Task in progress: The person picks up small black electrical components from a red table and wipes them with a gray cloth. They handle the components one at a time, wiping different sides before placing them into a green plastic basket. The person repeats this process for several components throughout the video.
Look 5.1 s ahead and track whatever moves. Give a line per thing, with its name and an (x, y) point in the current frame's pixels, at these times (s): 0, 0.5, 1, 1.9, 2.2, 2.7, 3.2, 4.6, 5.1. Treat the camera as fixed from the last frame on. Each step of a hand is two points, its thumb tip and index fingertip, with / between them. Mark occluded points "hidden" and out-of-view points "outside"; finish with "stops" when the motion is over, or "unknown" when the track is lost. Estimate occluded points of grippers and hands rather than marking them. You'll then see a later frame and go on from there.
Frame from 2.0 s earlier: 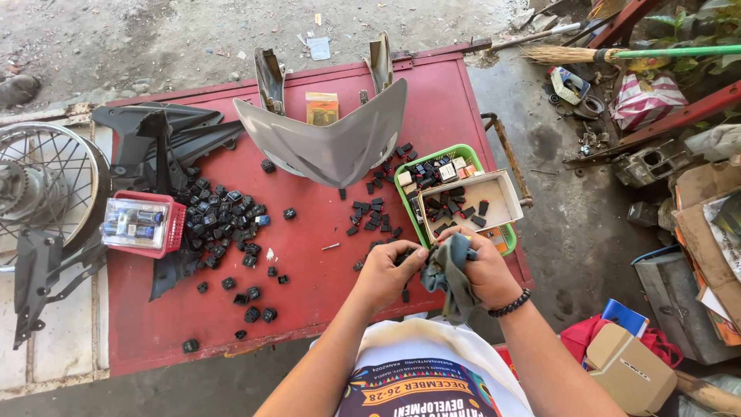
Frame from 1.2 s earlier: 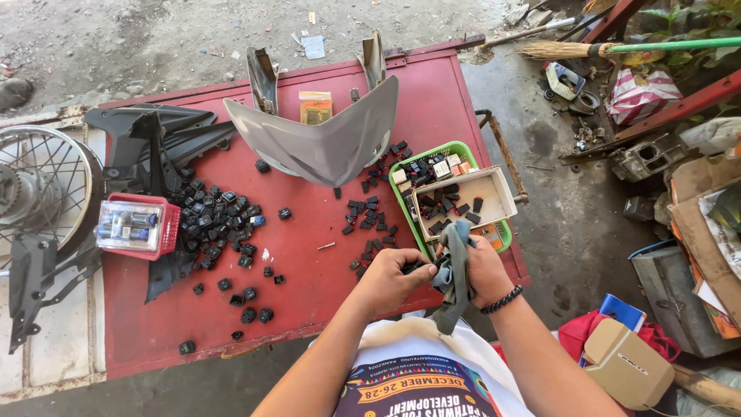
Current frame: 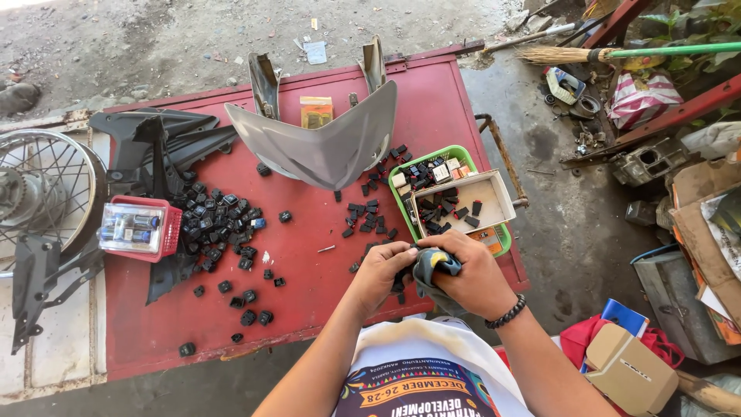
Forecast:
gray-blue cloth: (434, 273) (437, 276) (437, 272) (429, 274) (437, 278) (469, 258) (434, 269) (442, 263) (466, 251)
handful of small black switches: (401, 278) (388, 279) (390, 278) (396, 284) (397, 277) (400, 267) (403, 277) (412, 259) (406, 258)
left hand: (414, 252)/(420, 258) (402, 259)/(407, 251) (405, 258)/(410, 250) (414, 250)/(413, 266) (415, 248)/(414, 274) (404, 246)/(413, 254) (414, 252)/(421, 235) (424, 264)/(419, 252) (422, 254)/(415, 263)
right hand: (439, 268)/(416, 243) (440, 266)/(420, 252) (431, 244)/(417, 238) (420, 261)/(411, 253) (438, 274)/(421, 251) (467, 235)/(467, 230) (432, 260)/(420, 251) (441, 240)/(438, 250) (462, 223)/(457, 229)

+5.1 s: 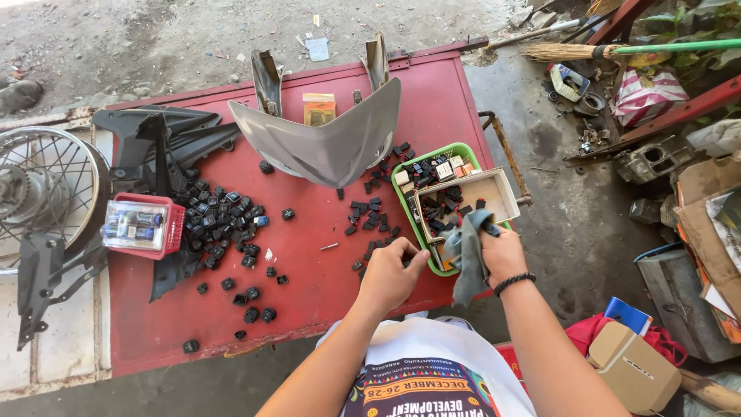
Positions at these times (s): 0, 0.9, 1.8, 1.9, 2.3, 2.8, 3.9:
gray-blue cloth: (469, 253) (434, 274) (452, 268) (453, 269) (450, 275) (454, 280) (448, 274)
handful of small black switches: (408, 258) (405, 278) (410, 278) (413, 278) hidden hidden hidden
left hand: (424, 255)/(417, 264) (405, 240)/(421, 235) (420, 255)/(429, 253) (425, 259)/(435, 263) (435, 277)/(438, 292) (429, 273)/(433, 287) (415, 266)/(409, 249)
right hand: (465, 224)/(460, 230) (440, 268)/(425, 265) (450, 242)/(433, 250) (445, 251)/(445, 269) (448, 262)/(446, 272) (444, 267)/(438, 271) (438, 255)/(435, 262)

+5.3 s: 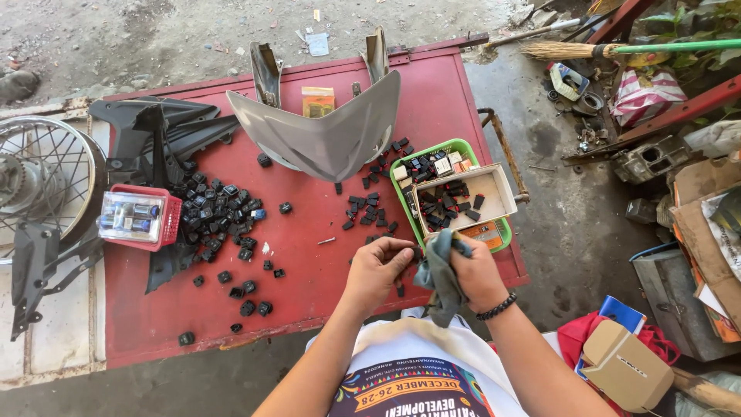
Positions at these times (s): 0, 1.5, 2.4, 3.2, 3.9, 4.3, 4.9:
gray-blue cloth: (440, 272) (435, 274) (455, 274) (446, 274) (455, 264) (406, 256) (387, 233)
left hand: (410, 251)/(413, 245) (418, 253)/(418, 249) (420, 253)/(418, 243) (424, 271)/(417, 255) (401, 248)/(395, 240) (379, 241)/(373, 235) (373, 219)/(361, 212)
right hand: (436, 251)/(431, 260) (434, 250)/(438, 274) (447, 238)/(441, 250) (431, 252)/(430, 261) (449, 234)/(447, 242) (406, 231)/(402, 238) (389, 218)/(387, 213)

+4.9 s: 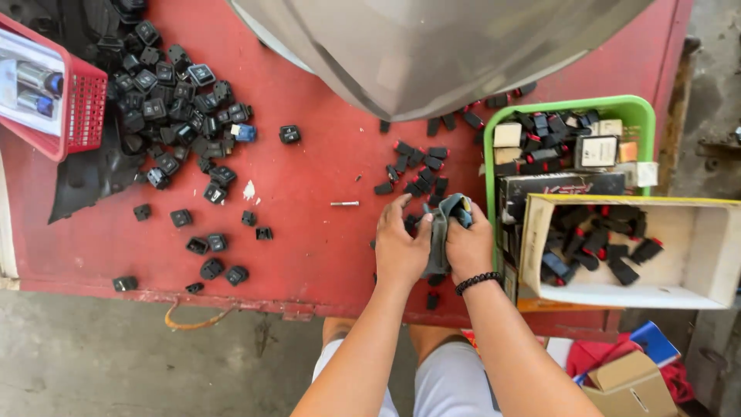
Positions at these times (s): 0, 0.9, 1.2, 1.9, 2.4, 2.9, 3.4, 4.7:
gray-blue cloth: (442, 234) (409, 216) (413, 221) (420, 237) (424, 242) (474, 311) outside outside
handful of small black switches: (417, 171) (395, 180) (393, 192) (391, 199) (392, 196) (436, 302) outside (469, 376)
left hand: (429, 218)/(409, 196) (399, 213)/(404, 167) (401, 215)/(407, 177) (407, 220)/(412, 186) (407, 197)/(398, 186) (429, 267)/(441, 265) outside (461, 320)/(503, 329)
right hand: (451, 211)/(449, 200) (417, 209)/(419, 166) (418, 212)/(411, 179) (428, 214)/(423, 188) (438, 221)/(432, 197) (480, 281)/(462, 253) outside outside

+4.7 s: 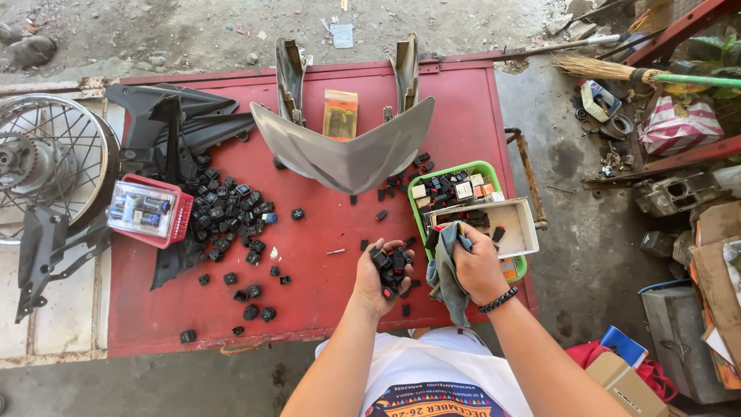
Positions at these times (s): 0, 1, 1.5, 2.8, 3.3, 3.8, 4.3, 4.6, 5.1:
gray-blue cloth: (447, 270) (443, 281) (461, 293) (466, 308) (469, 295) (447, 306) (441, 308) (462, 305) (464, 304)
handful of small black switches: (390, 269) (412, 274) (423, 286) (427, 296) (423, 295) (419, 291) (414, 293) (425, 289) (428, 283)
small black switch with red button: (433, 236) (429, 246) (441, 255) hidden hidden hidden hidden hidden hidden
left hand: (380, 239)/(397, 242) (417, 242)/(422, 246) (435, 258)/(437, 258) (439, 261)/(443, 277) (430, 256)/(440, 275) (424, 246)/(439, 266) (417, 243)/(432, 263) (431, 249)/(432, 261) (444, 259)/(445, 255)
right hand: (447, 238)/(433, 230) (445, 251)/(429, 241) (466, 256)/(448, 250) (452, 278)/(447, 260) (475, 258)/(471, 269) (440, 287)/(429, 271) (436, 291)/(430, 286) (458, 260)/(465, 273) (462, 267)/(456, 278)

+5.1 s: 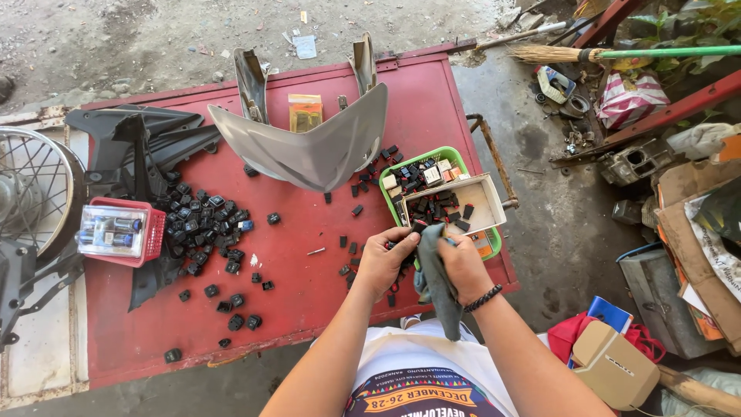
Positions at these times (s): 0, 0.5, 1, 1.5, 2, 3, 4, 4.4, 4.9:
gray-blue cloth: (437, 276) (437, 278) (433, 272) (441, 275) (451, 272) (424, 282) (440, 263) (411, 292) (419, 268)
handful of small black switches: (403, 262) (398, 253) (395, 255) (399, 254) (395, 262) (387, 260) (389, 249) (374, 239) (382, 245)
small black switch with red button: hidden hidden hidden hidden hidden (399, 260) (394, 223) (392, 225) (390, 228)
left hand: (415, 236)/(417, 234) (421, 245)/(423, 241) (417, 250)/(420, 250) (417, 245)/(418, 249) (399, 224)/(406, 242) (379, 218)/(387, 237) (393, 227)/(401, 226) (361, 209)/(372, 206) (381, 227)/(387, 229)
right hand: (431, 240)/(426, 251) (430, 231)/(432, 234) (418, 232)/(420, 230) (441, 218)/(436, 237) (438, 227)/(443, 232) (409, 257)/(412, 251) (438, 203)/(424, 220) (378, 282)/(393, 275) (405, 229)/(404, 238)

